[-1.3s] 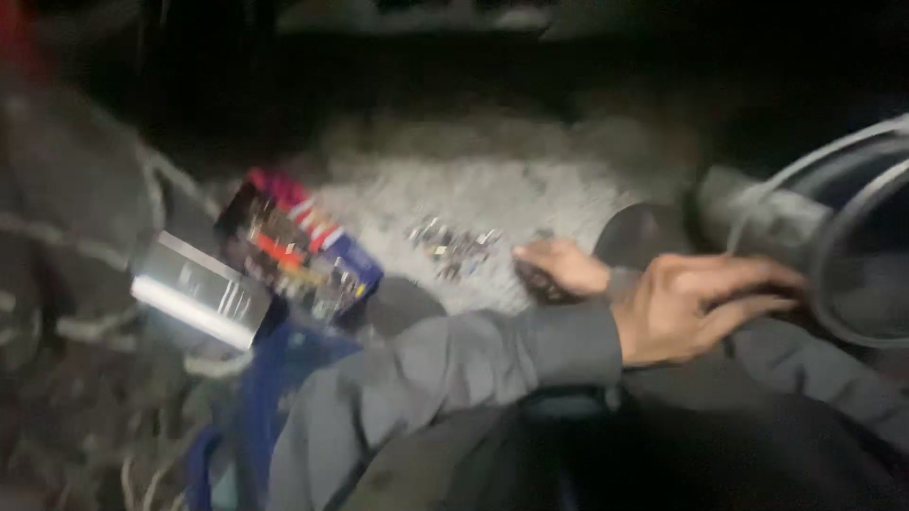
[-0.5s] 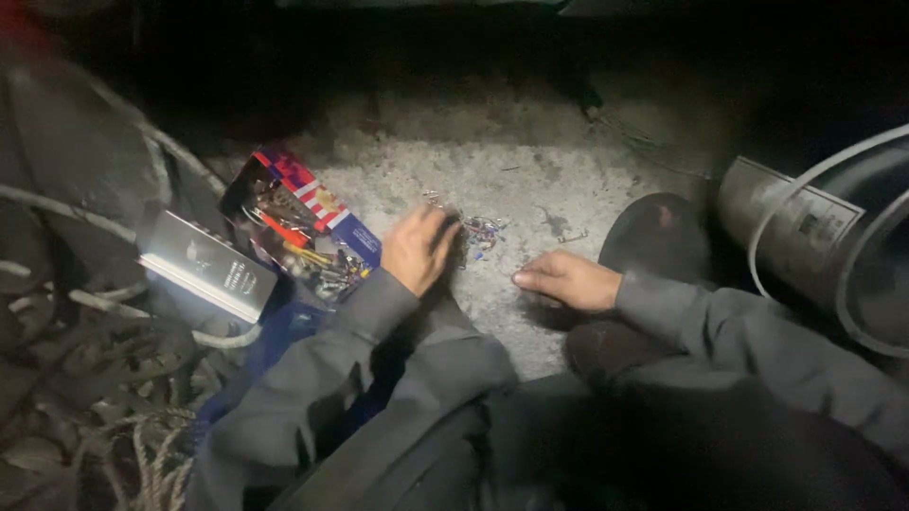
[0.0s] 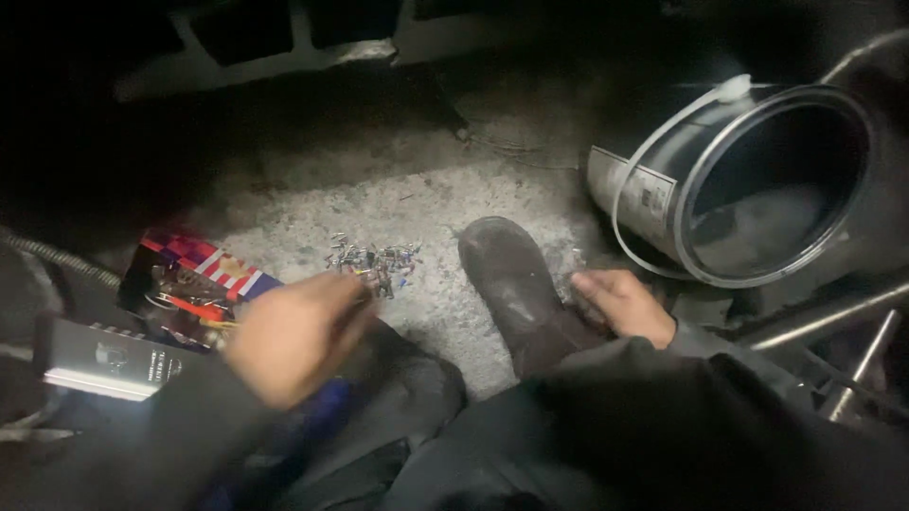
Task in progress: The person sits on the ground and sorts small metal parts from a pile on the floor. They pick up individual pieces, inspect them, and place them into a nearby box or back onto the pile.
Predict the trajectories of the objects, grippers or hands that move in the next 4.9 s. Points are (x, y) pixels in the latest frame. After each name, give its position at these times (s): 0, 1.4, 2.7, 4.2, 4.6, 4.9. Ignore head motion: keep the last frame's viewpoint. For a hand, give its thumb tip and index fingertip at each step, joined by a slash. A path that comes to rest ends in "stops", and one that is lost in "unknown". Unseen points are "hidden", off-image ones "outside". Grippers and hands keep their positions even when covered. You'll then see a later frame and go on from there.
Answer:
left hand: (386, 306)/(379, 294) (750, 241)/(765, 242) (360, 261)/(355, 264) (366, 268)/(359, 251) (367, 253)/(354, 248) (362, 257)/(360, 250)
right hand: (575, 276)/(585, 312) (556, 278)/(566, 311) (460, 229)/(473, 267) (449, 234)/(462, 269) stops

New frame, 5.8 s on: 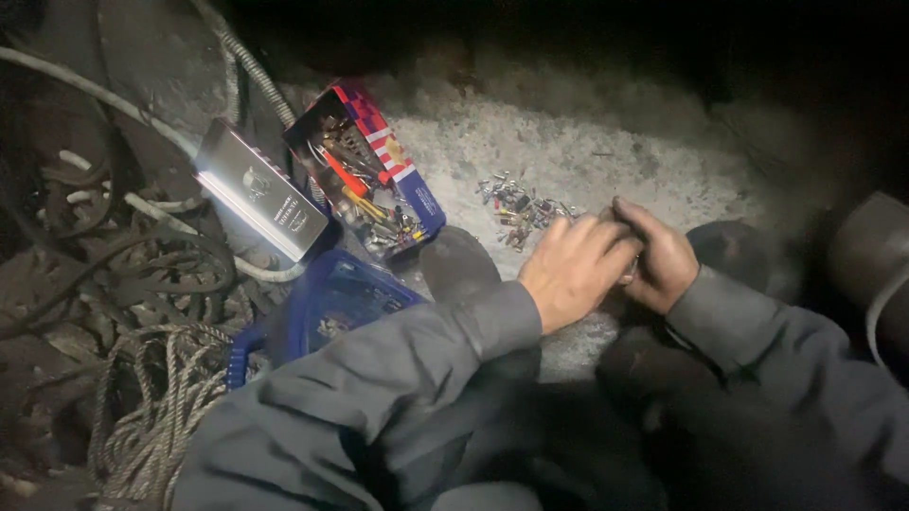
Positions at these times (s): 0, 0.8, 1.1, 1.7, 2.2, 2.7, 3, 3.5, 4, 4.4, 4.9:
handful of small metal parts: (632, 265) (649, 230) (631, 235) (668, 212) (663, 208) (669, 214) (665, 214) (669, 216) (664, 213) (667, 225) (664, 217)
left hand: (628, 266)/(637, 241) (536, 170)/(522, 162) (616, 207)/(607, 188) (560, 225)/(562, 195) (571, 221)/(563, 204) (562, 209)/(560, 188) (547, 207)/(541, 195) (467, 223)/(452, 213) (362, 229)/(354, 227) (469, 243)/(462, 234) (471, 238)/(469, 228)
right hand: (626, 198)/(614, 224) (647, 179)/(631, 210) (643, 176)/(617, 214) (676, 155)/(660, 198) (669, 154)/(646, 192) (670, 155)/(647, 194) (668, 157)/(645, 193) (668, 157)/(661, 191) (665, 166)/(664, 187) (666, 175)/(653, 210) (662, 170)/(648, 198)

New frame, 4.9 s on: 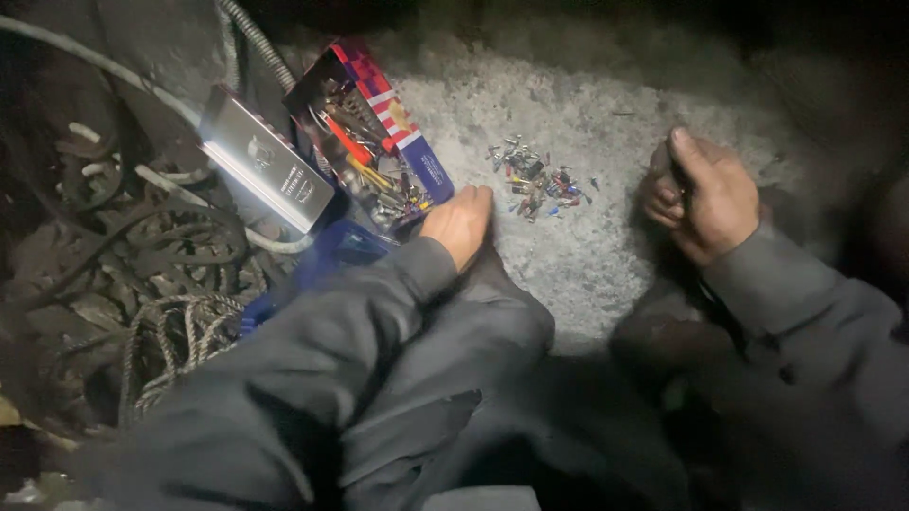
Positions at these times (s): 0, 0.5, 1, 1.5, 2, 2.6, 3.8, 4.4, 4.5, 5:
handful of small metal parts: (682, 187) (676, 197) (669, 197) (666, 200) (673, 196) (639, 206) (695, 192) (694, 193) (690, 189) (683, 194)
left hand: (479, 215)/(478, 204) (432, 218)/(421, 199) (531, 235)/(519, 218) (538, 207)/(513, 197) (536, 208)/(534, 199) outside (520, 152)/(513, 138) (446, 188)/(446, 159) (407, 203)/(409, 172) (464, 165)/(473, 139)
right hand: (682, 136)/(665, 168) (673, 138)/(659, 174) (658, 138)/(651, 179) (655, 142)/(649, 184) (662, 138)/(654, 164) (639, 155)/(629, 181) (695, 132)/(673, 180) (687, 130)/(666, 178) (683, 136)/(668, 177) (676, 141)/(668, 180)

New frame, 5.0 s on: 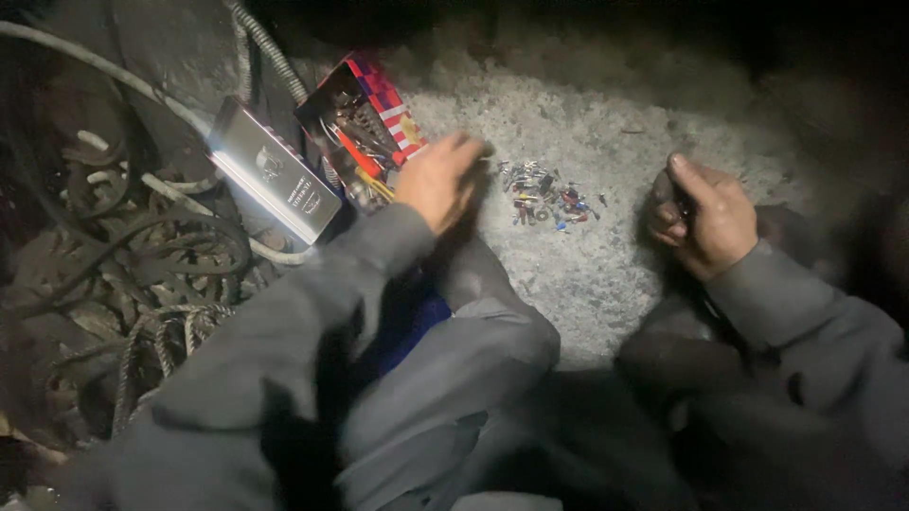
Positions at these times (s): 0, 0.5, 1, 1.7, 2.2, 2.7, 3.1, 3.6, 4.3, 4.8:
handful of small metal parts: (682, 210) (680, 210) (687, 208) (680, 212) (683, 212) (665, 221) (659, 225) (675, 219) (682, 218) (662, 216)
left hand: (472, 174)/(482, 149) (523, 146)/(521, 129) (483, 165)/(489, 160) (503, 168)/(500, 162) (399, 216)/(390, 210) (509, 193)/(505, 183) (574, 217)/(571, 201) (373, 207)/(368, 207) (383, 198)/(377, 186) (377, 172)/(371, 166)
right hand: (677, 160)/(668, 196) (676, 153)/(660, 196) (680, 152)/(666, 192) (673, 155)/(661, 195) (677, 161)/(665, 194) (667, 163)/(656, 198) (659, 170)/(629, 201) (675, 169)/(659, 204) (679, 168)/(672, 211) (686, 174)/(661, 189)

